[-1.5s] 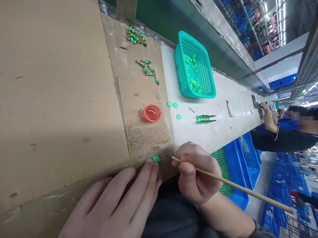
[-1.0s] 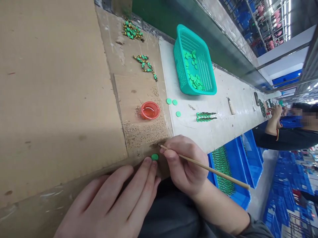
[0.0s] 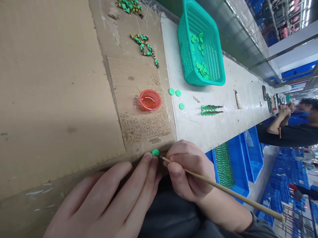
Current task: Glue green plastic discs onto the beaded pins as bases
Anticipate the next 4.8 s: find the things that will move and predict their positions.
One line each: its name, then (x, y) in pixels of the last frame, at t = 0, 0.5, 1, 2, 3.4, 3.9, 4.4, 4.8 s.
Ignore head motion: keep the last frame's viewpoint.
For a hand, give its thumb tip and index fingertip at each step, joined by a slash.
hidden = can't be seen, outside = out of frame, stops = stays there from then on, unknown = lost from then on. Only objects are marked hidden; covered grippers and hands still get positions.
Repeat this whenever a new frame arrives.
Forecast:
wooden glue applicator stick: (221, 188) (214, 159) (213, 178) (187, 179) outside (226, 222) (229, 144) (217, 137)
green and gold beaded pin: hidden hidden hidden hidden hidden (173, 233) (163, 157) (162, 154)
left hand: (141, 189)/(156, 176) (143, 183)/(155, 173) (145, 180)/(154, 170) unknown
right hand: (174, 166)/(166, 170) (174, 159)/(169, 159) (179, 171)/(174, 171) (164, 176)/(168, 175) unknown

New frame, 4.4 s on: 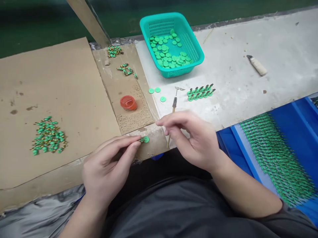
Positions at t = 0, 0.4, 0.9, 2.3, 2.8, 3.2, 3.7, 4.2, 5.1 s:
wooden glue applicator stick: (172, 119) (179, 117) (175, 124) (158, 123) (147, 131) (150, 130) (163, 120) (180, 124) (157, 131)
green plastic disc: (146, 139) (146, 140) (146, 140) (147, 139) (146, 140) (145, 140) (144, 140) (132, 173) (145, 145)
green and gold beaded pin: (142, 140) (143, 138) (145, 139) (146, 139) (145, 139) (144, 140) (143, 140) (119, 172) (142, 147)
left hand: (136, 143)/(140, 141) (138, 142)/(141, 139) (140, 147)/(146, 141) (142, 143)/(145, 141) (141, 145)/(144, 142) (142, 145)/(145, 143) (138, 142)/(141, 140) (113, 172)/(127, 165) (140, 148)/(142, 146)
right hand: (170, 129)/(161, 125) (170, 124)/(165, 125) (166, 129)/(161, 134) (149, 134)/(146, 139) (146, 139)/(142, 142) (148, 139)/(140, 144) (150, 135)/(151, 140) (161, 136)/(162, 140) (145, 145)/(144, 149)

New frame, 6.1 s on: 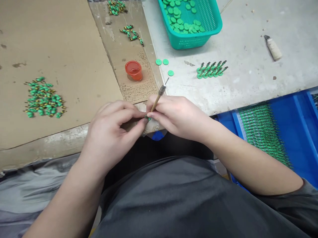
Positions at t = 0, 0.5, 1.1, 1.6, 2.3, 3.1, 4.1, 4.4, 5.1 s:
wooden glue applicator stick: (158, 98) (148, 107) (192, 94) (190, 97) (235, 111) (263, 118) (204, 59) (181, 16) (128, 6)
green plastic disc: (150, 119) (149, 117) (149, 114) (147, 133) hidden hidden (220, 81) stops
green plastic disc: (170, 73) (170, 73) (170, 73) (170, 73) hidden hidden (140, 114) (137, 113) (136, 109)
green and gold beaded pin: (148, 118) (148, 115) (148, 112) (137, 126) hidden hidden hidden hidden (218, 76)
left hand: (144, 118)/(145, 120) (142, 117)/(144, 119) (145, 117)/(148, 114) (139, 120)/(130, 129) (202, 74)/(195, 78) (179, 68)/(176, 73) (136, 121)/(138, 115) (133, 128)/(130, 132) (138, 129)/(143, 123)
right hand: (149, 113)/(144, 117) (149, 116)/(140, 119) (169, 104)/(170, 108) (169, 106)/(169, 111) (220, 113)/(213, 116) (254, 125)/(239, 127) (217, 47)/(175, 58) (164, 14)/(163, 39) (100, 25)/(120, 49)

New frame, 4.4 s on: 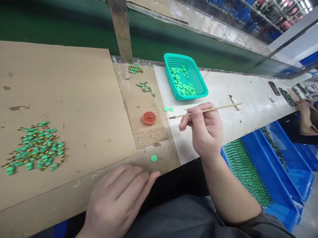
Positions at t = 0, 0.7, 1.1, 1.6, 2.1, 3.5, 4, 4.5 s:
wooden glue applicator stick: (205, 110) (173, 100) (166, 101) (164, 101) (197, 146) hidden (183, 171) (185, 108)
left hand: (151, 175)/(149, 181) (152, 174)/(156, 167) (153, 172)/(154, 163) (152, 173)/(154, 166) (152, 171)/(155, 162) (154, 187)/(158, 172) (155, 191)/(158, 171) (155, 179)/(156, 166)
right hand: (195, 108)/(190, 114) (151, 106)/(157, 117) (145, 107)/(153, 118) (144, 109)/(152, 120) (161, 145)/(161, 142) unknown

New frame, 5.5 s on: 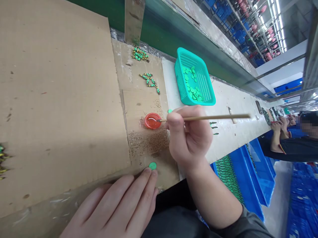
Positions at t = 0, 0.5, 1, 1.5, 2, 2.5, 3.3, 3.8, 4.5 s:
wooden glue applicator stick: (204, 118) (204, 204) (202, 201) (202, 202) (203, 198) (214, 193) (186, 182) (202, 192) outside
green plastic disc: (153, 166) (154, 166) (154, 166) (155, 166) (154, 165) (152, 166) (154, 178) stops
left hand: (148, 198)/(153, 183) (149, 204)/(154, 185) (147, 206)/(153, 187) (148, 205)/(155, 187) (148, 205)/(154, 186) (152, 192)/(157, 180) unknown
right hand: (174, 117)/(171, 129) (170, 188)/(167, 188) (168, 183)/(164, 185) (168, 184)/(164, 186) (170, 183)/(166, 185) (195, 183)/(190, 179) (169, 194)/(173, 198) (186, 199)/(187, 207) unknown

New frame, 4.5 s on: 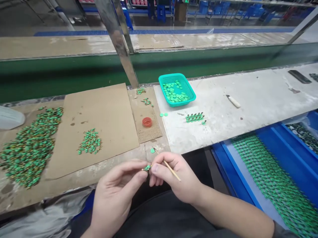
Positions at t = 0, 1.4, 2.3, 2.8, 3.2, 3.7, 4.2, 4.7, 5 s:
wooden glue applicator stick: (171, 170) (177, 132) (166, 134) (162, 138) (162, 138) (165, 141) (166, 143) (160, 152) (151, 148)
green and gold beaded pin: (147, 168) (153, 149) (156, 149) hidden hidden hidden hidden hidden hidden
left hand: (146, 170)/(145, 168) (150, 152)/(153, 150) (152, 152)/(154, 150) (151, 152)/(154, 151) (151, 152)/(154, 151) (150, 154)/(154, 151) stops
right hand: (145, 171)/(153, 176) (168, 140)/(169, 146) (156, 145)/(160, 153) (155, 147)/(157, 154) (155, 147)/(156, 154) (155, 149)/(154, 153) (155, 147)/(159, 155) (152, 151)/(151, 155) (151, 149)/(151, 154)

